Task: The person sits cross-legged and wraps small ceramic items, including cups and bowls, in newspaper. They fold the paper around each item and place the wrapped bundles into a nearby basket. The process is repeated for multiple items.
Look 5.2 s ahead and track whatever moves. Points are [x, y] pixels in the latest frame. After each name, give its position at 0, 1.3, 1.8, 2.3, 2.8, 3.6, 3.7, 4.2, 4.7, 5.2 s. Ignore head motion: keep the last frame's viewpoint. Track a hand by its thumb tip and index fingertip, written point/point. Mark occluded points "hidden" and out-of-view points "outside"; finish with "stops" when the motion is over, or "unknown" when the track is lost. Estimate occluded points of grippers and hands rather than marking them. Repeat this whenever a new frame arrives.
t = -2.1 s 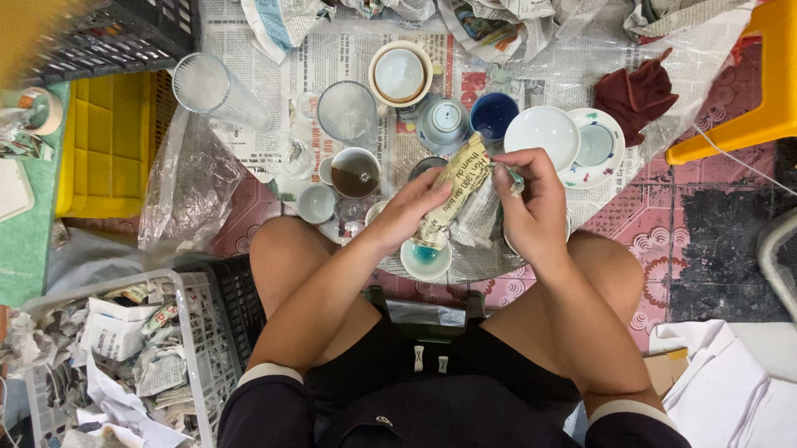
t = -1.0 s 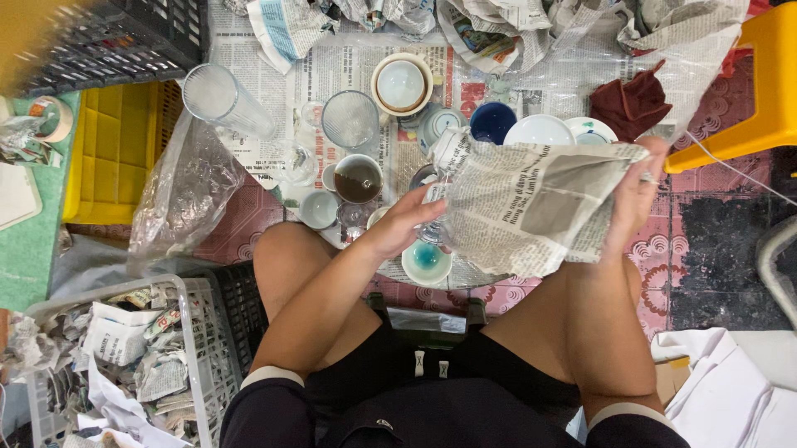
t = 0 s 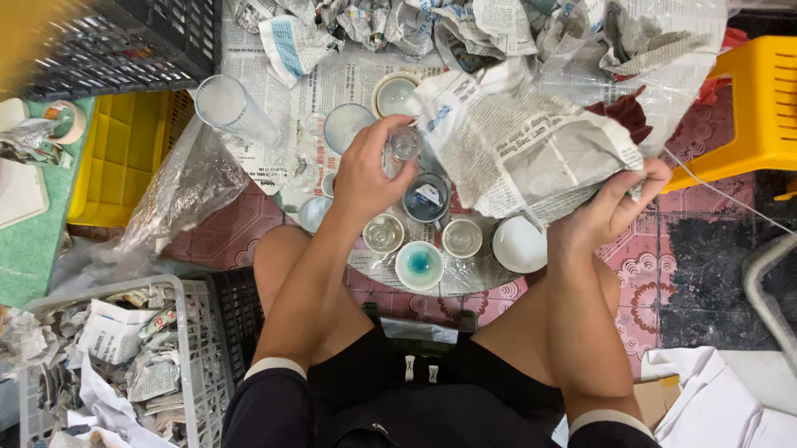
newspaper sheet with yellow and green print: [523, 147] [505, 147] [479, 164] [394, 153] [434, 161] [446, 172] [444, 178] [439, 203] [448, 195] [447, 179]
left hand: [410, 159]/[404, 119] [404, 149]/[406, 140] [404, 185]/[413, 156] [393, 173]/[392, 150] [418, 184]/[422, 170] [404, 176]/[409, 170] [397, 175]/[403, 159] [389, 187]/[405, 194] [420, 192]/[413, 146] [417, 188]/[403, 141]
right hand: [635, 177]/[636, 168] [617, 171]/[615, 162] [594, 168]/[598, 161] [477, 200]/[480, 146] [485, 187]/[518, 140] [482, 187]/[481, 171] [484, 188]/[484, 174] [505, 191]/[488, 188] [486, 180]/[530, 138] [479, 184]/[485, 163]

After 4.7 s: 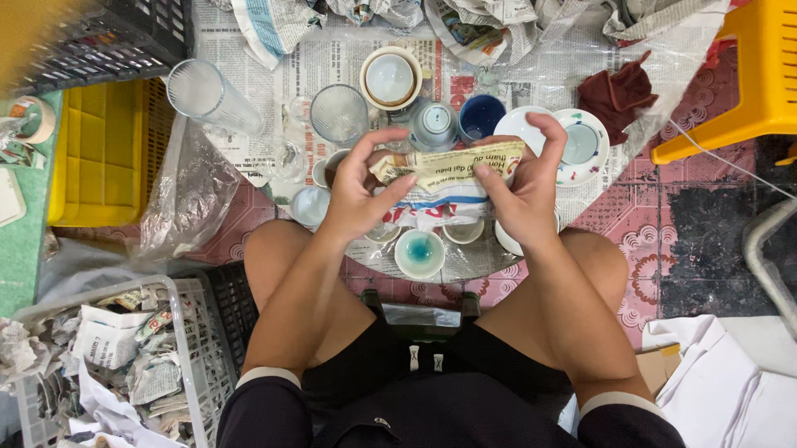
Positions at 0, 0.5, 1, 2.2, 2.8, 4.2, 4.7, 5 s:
newspaper sheet with yellow and green print: [442, 184] [441, 167] [432, 164] [435, 206] [452, 207] [448, 212] [446, 183] [445, 183]
left hand: [413, 182]/[404, 134] [410, 178]/[394, 129] [414, 189]/[407, 162] [410, 186]/[408, 176] [415, 186]/[414, 177] [432, 211]/[430, 202] [419, 182]/[421, 169] [410, 178]/[414, 169]
right hand: [481, 168]/[525, 121] [474, 171]/[479, 149] [455, 195]/[471, 149] [463, 215]/[452, 185] [488, 168]/[481, 163] [463, 229]/[462, 181] [477, 180]/[484, 145] [473, 174]/[472, 158]

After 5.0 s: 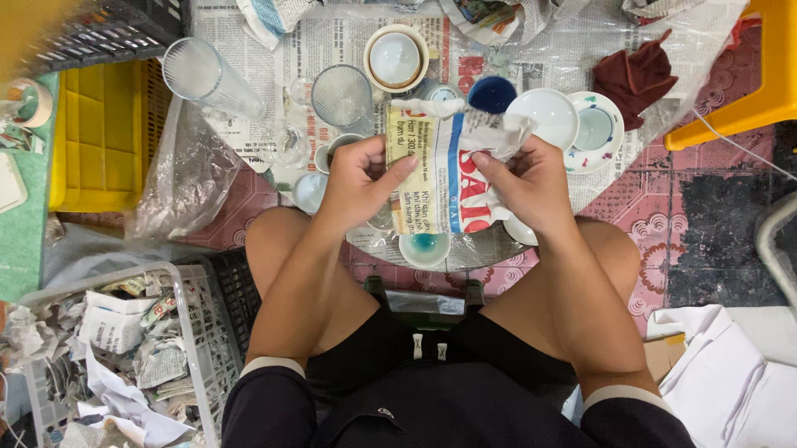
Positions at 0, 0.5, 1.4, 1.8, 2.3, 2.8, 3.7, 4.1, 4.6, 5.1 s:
newspaper sheet with yellow and green print: [448, 168] [455, 178] [432, 177] [443, 203] [438, 206] [443, 165] [449, 185] [440, 181] [447, 184] [453, 170]
left hand: [412, 162]/[416, 152] [406, 172]/[412, 157] [398, 144]/[407, 132] [434, 179]/[444, 159] [413, 156]/[420, 138] [433, 170]/[436, 156] [432, 185]/[443, 177] [414, 186]/[427, 151] [432, 172]/[434, 160] [432, 166]/[427, 165]
right hand: [479, 158]/[478, 141] [492, 173]/[487, 142] [490, 200]/[463, 187] [447, 195]/[449, 177] [454, 199]/[451, 196] [463, 169]/[468, 162] [483, 164]/[467, 166] [467, 169]/[464, 151] [473, 165]/[468, 153] [462, 171]/[461, 164]

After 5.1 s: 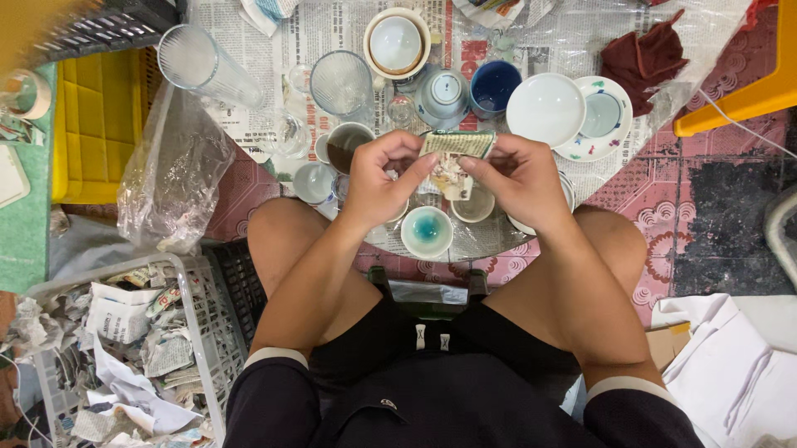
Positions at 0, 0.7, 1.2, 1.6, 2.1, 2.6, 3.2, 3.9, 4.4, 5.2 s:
newspaper sheet with yellow and green print: [455, 162] [453, 173] [455, 171] [452, 189] [447, 178] [453, 168] [448, 164] [442, 167] [446, 179] [222, 248]
left hand: [433, 158]/[428, 157] [420, 171]/[431, 162] [427, 164]/[427, 151] [440, 172]/[441, 155] [439, 160]/[437, 150] [437, 173]/[451, 157] [428, 179]/[438, 150] [437, 162]/[434, 153] [439, 179]/[436, 182] [227, 253]/[208, 247]
right hand: [463, 163]/[463, 156] [485, 165]/[472, 150] [498, 175]/[469, 179] [466, 179]/[463, 164] [460, 188]/[469, 178] [457, 176]/[462, 157] [459, 175]/[454, 141] [451, 173]/[452, 167] [452, 176]/[469, 185] [352, 278]/[328, 246]

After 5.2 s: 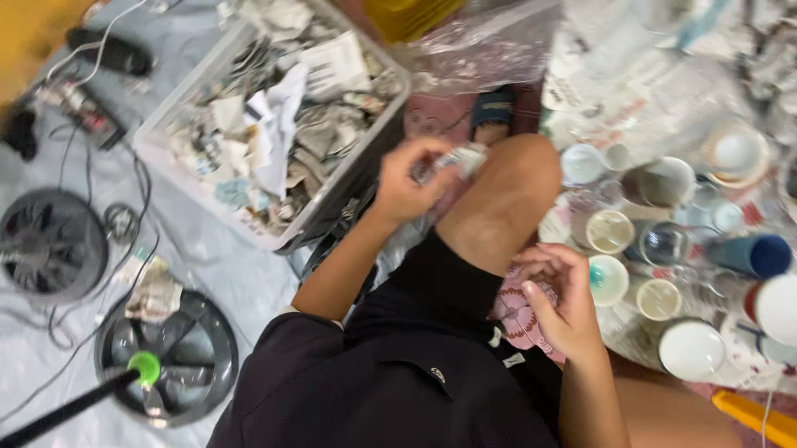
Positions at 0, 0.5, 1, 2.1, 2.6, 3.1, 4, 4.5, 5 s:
newspaper sheet with blue headline: hidden hidden hidden outside outside outside outside [746, 206] [706, 254]
left hand: [456, 168]/[451, 150] [335, 130]/[337, 130] [359, 117]/[336, 130] [790, 258]/outside [765, 291]/outside [769, 284]/outside [777, 257]/outside [670, 240]/[687, 239] [673, 266]/[681, 252]
right hand: [525, 286]/[542, 250] [444, 276]/[443, 246] [441, 274]/[434, 252] outside outside outside outside [747, 269]/outside [736, 298]/[767, 282]

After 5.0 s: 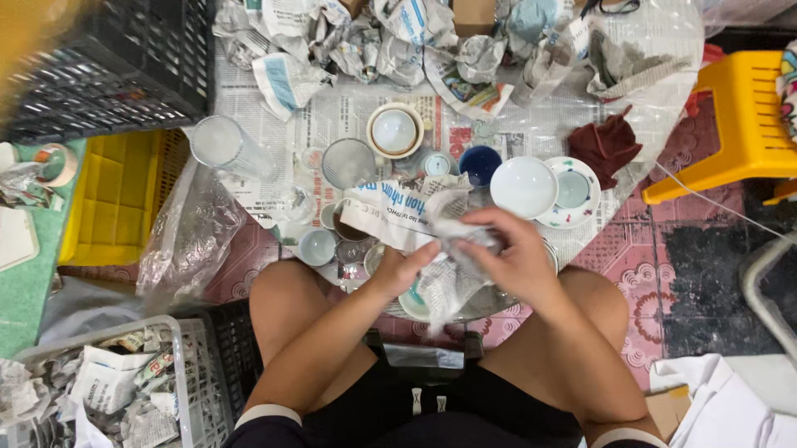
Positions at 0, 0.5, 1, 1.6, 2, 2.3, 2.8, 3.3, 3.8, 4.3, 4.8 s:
newspaper sheet with blue headline: [421, 236] [439, 210] [432, 223] [358, 163] [338, 162] [350, 163] [357, 169] [411, 194] [432, 242] [436, 231] [446, 247]
small white saucer with red pattern: hidden [433, 234] [435, 241] [494, 191] [448, 209] [431, 221] [431, 226] hidden hidden hidden hidden
left hand: [433, 247]/[439, 224] [407, 216]/[428, 203] [411, 228]/[436, 223] [283, 201]/[309, 164] [270, 202]/[292, 164] [275, 200]/[291, 165] [285, 199]/[301, 166] [349, 199]/[367, 178] [404, 223]/[418, 206] [396, 219]/[402, 202] [402, 218]/[404, 191]
right hand: [461, 246]/[462, 220] [497, 221]/[496, 198] [458, 250]/[449, 235] [523, 218]/[529, 213] [470, 237]/[470, 228] [456, 253]/[444, 243] [450, 260]/[442, 249] [507, 216]/[516, 190] [504, 231]/[487, 205] [505, 220]/[499, 206] [517, 229]/[498, 211]

